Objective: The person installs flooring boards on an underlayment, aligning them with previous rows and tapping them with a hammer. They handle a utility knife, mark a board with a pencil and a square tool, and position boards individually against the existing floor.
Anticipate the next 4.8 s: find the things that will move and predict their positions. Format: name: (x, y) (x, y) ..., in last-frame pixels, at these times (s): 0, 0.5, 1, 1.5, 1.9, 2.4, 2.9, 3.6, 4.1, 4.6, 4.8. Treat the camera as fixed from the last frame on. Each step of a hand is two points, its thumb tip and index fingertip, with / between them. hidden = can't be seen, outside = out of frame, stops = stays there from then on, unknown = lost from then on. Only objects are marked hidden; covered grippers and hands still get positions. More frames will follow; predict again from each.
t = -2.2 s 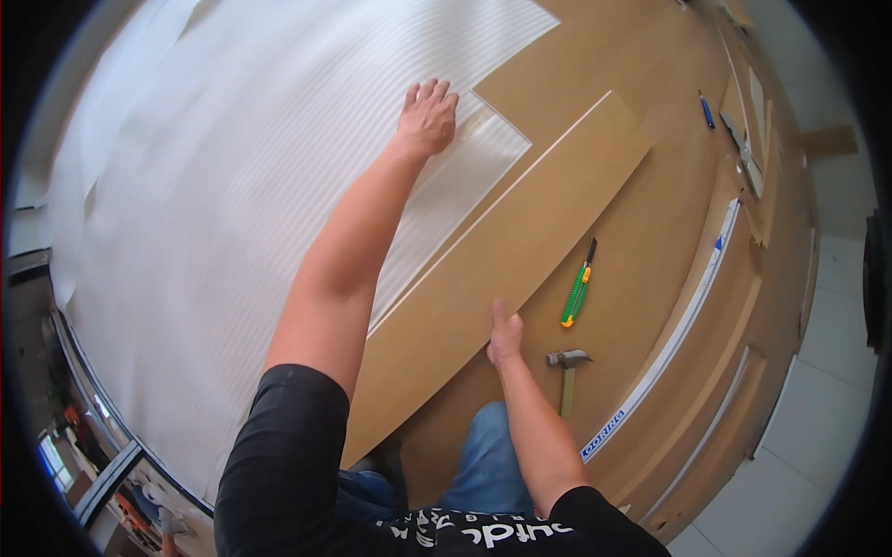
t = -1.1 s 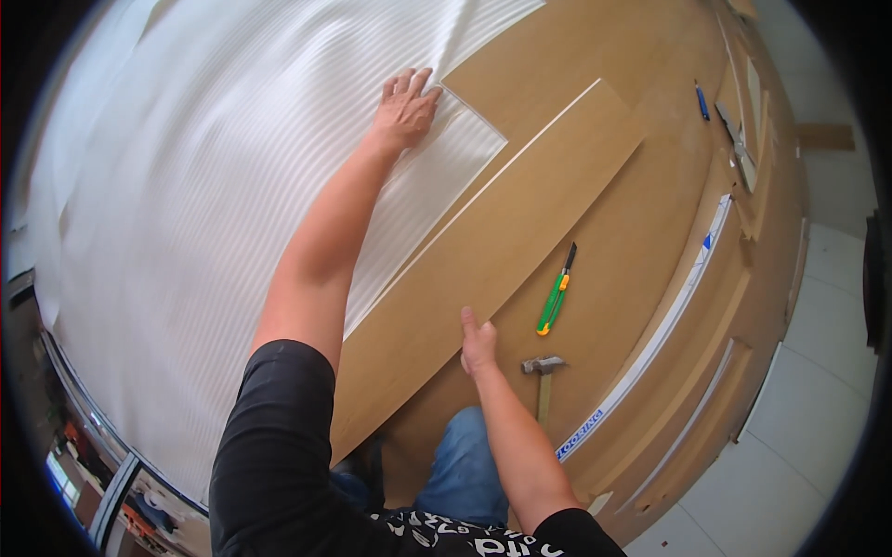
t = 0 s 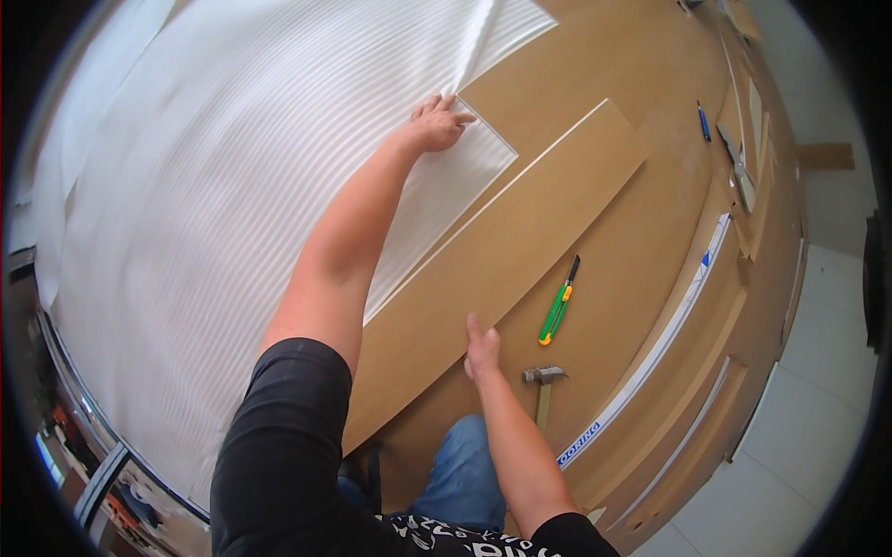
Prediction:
wood-look flooring plank: (468, 276) (459, 281) (446, 299) (394, 340) (340, 397) (285, 345) (296, 324) (297, 314) (312, 301) (335, 277) (339, 280)
left hand: (459, 124)/(467, 110) (411, 116)/(418, 104) (298, 321)/(299, 296) (255, 429)/(240, 412) (267, 414)/(261, 412) (205, 402)/(208, 413) (210, 388)/(210, 400) (203, 390)/(204, 407) (204, 387)/(209, 405) (220, 375)/(225, 389) (225, 374)/(229, 388)
right hand: (471, 315)/(469, 319) (472, 309)/(469, 313) (482, 303)/(477, 308) (478, 310)/(477, 303) (400, 377)/(389, 359) (347, 334)/(340, 332) (345, 337)/(339, 341) (345, 343)/(337, 345) (369, 310)/(367, 329) (399, 271)/(411, 292) (403, 272)/(415, 293)

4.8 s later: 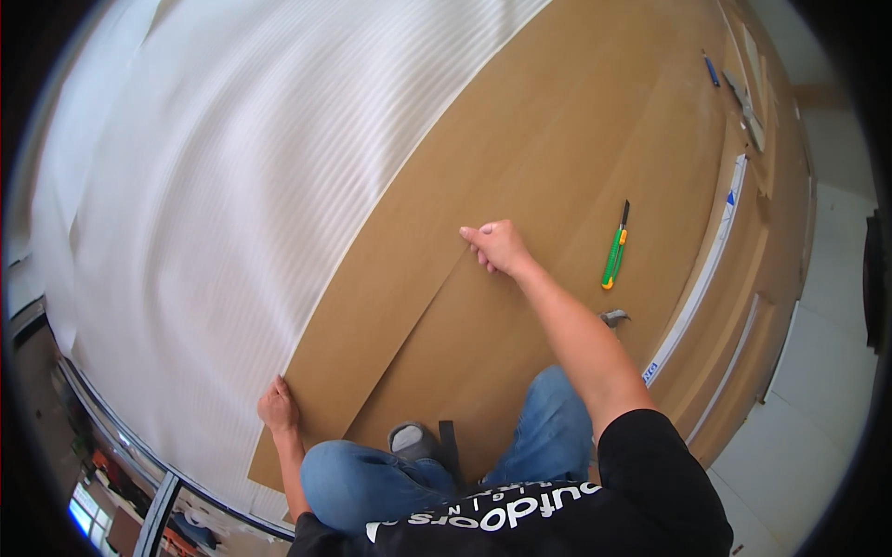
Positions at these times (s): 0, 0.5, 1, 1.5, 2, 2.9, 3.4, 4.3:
wood-look flooring plank: (393, 251) (384, 288) (363, 323) (354, 335) (357, 331) (385, 269) (385, 286) (384, 286)
claw hammer with wooden handle: (615, 320) hidden hidden hidden hidden (606, 309) (620, 298) (423, 78)
left hand: (278, 376)/(285, 390) (282, 371)/(288, 381) (305, 373)/(291, 387) (324, 391)/(291, 376) (328, 391)/(291, 379) (315, 385)/(277, 368) (311, 379)/(277, 363) (332, 387)/(292, 358)
right hand: (463, 231)/(478, 251) (471, 225)/(485, 241) (472, 210)/(493, 224) (470, 203)/(489, 218) (473, 204)/(490, 218) (596, 303)/(616, 291) (610, 303)/(621, 301) (447, 66)/(435, 59)

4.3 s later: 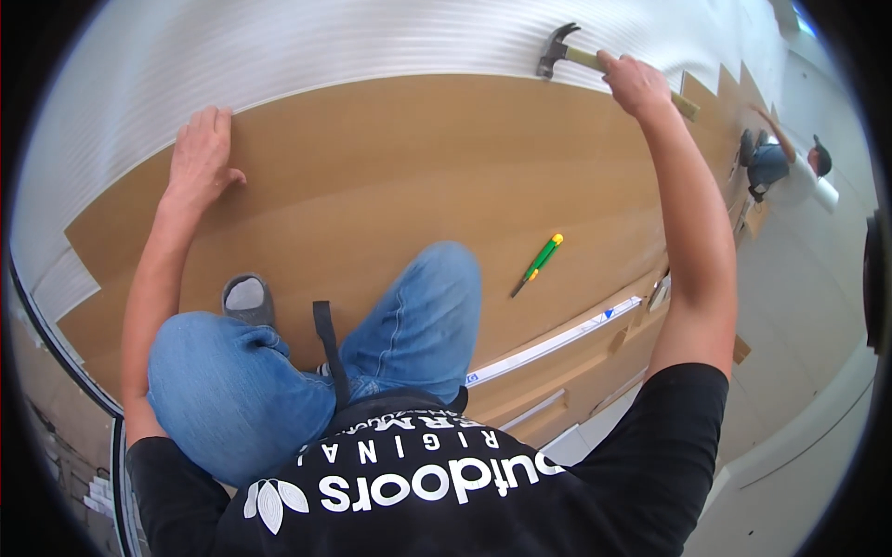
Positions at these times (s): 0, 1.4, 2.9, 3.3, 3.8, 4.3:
wood-look flooring plank: (383, 128) (408, 126) (283, 158) (235, 180) (223, 182) (221, 171)
claw hammer with wooden handle: (602, 64) (635, 69) (514, 279) hidden hidden hidden
left hand: (231, 177)/(228, 110) (223, 173)/(223, 108) (205, 150)/(193, 118) (129, 190)/(110, 179) (127, 175)/(127, 165) (132, 175)/(126, 170)
right hand: (609, 74)/(608, 63) (646, 74)/(635, 65) (511, 268)/(511, 262) (405, 112)/(417, 88) (243, 108)/(245, 94) (246, 109)/(251, 102)

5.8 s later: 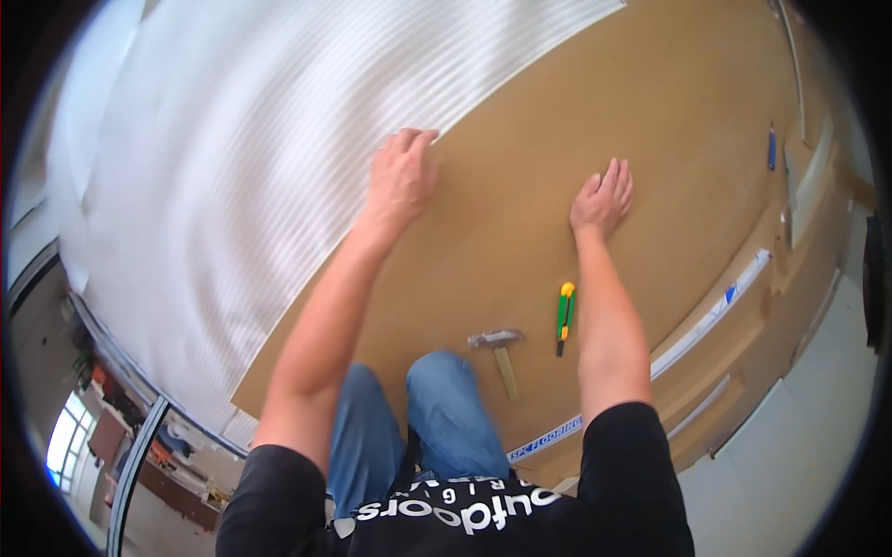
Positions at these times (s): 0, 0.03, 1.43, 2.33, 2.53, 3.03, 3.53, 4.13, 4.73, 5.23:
wood-look flooring plank: (435, 202) (441, 190) (491, 152) (442, 215) (424, 216) (426, 231) (429, 217) (452, 204) (421, 218) (419, 232)
left hand: (432, 163)/(433, 134) (444, 153)/(443, 124) (521, 81)/(507, 79) (415, 186)/(404, 172) (408, 182)/(397, 169) (413, 184)/(401, 174) (426, 201)/(410, 178) (425, 214)/(406, 182) (428, 198)/(409, 171) (394, 243)/(388, 212)
right hand: (594, 174)/(613, 158) (594, 177)/(614, 161) (581, 180)/(606, 162) (591, 180)/(612, 163) (513, 140)/(508, 119) (447, 131)/(458, 132) (474, 143)/(457, 131) (524, 122)/(537, 89) (533, 180)/(548, 142) (536, 210)/(548, 179)

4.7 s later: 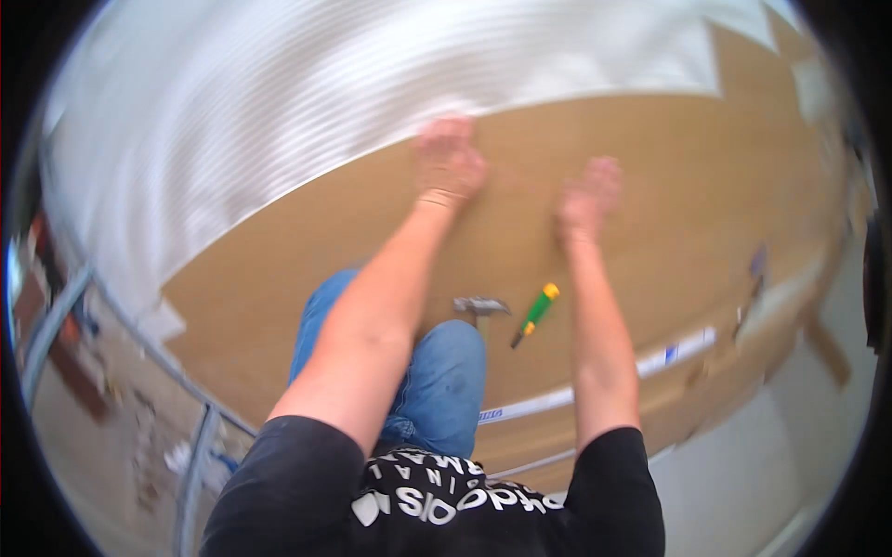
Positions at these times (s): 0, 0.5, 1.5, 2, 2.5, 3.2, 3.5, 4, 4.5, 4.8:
wood-look flooring plank: (457, 167) (369, 249) stops
wood-look flooring plank: hidden hidden hidden hidden hidden hidden hidden (566, 426) (517, 389) (521, 369)
left hand: (475, 153)/(474, 119) (421, 178)/(434, 146) (414, 189)/(429, 153) (413, 188)/(427, 153) unknown
right hand: (568, 185)/(599, 163) (559, 213)/(583, 193) (588, 198)/(590, 211) (587, 198)/(591, 210) (585, 199)/(590, 210) (585, 197)/(589, 207) (590, 229)/(586, 238) (450, 453)/(443, 455) (426, 414)/(423, 408) (440, 409)/(433, 409)

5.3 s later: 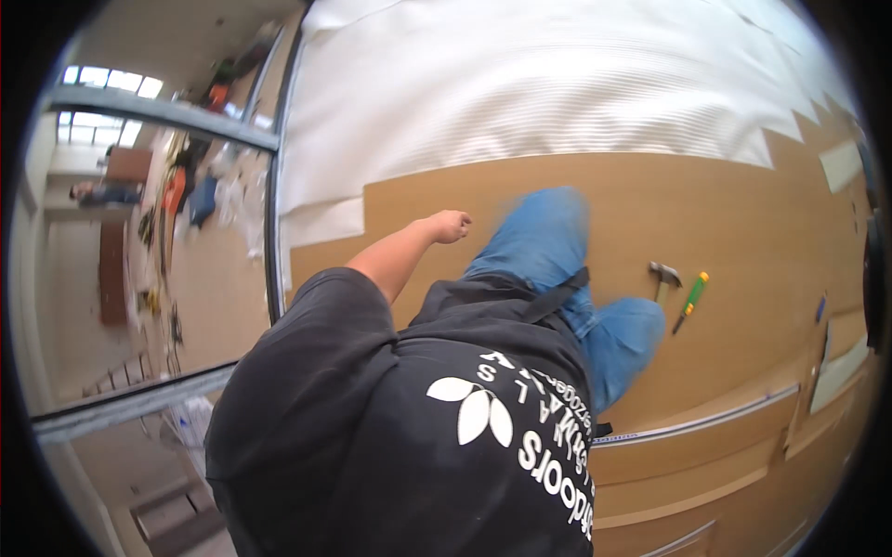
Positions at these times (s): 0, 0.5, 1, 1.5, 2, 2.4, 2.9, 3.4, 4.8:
wood-look flooring plank: (683, 466) (702, 471) (663, 443) (642, 422) (671, 448) (672, 447) (676, 449) (710, 397) (746, 206)
left hand: (465, 232)/(467, 223) (428, 271)/(430, 265) (467, 217)/(467, 214) (469, 173)/(469, 167) (482, 200)/(484, 191) (463, 211)/(465, 203) (552, 189)/(558, 181) (650, 392)/(661, 378) (667, 61)/(689, 10)
right hand: (588, 443)/(579, 442) (582, 451)/(574, 455) (548, 457)/(542, 459) (553, 455)/(544, 467) (557, 462)/(542, 476) (555, 446)/(547, 460) (560, 470)/(561, 465) (648, 433)/(655, 410) (701, 217)/(707, 204)

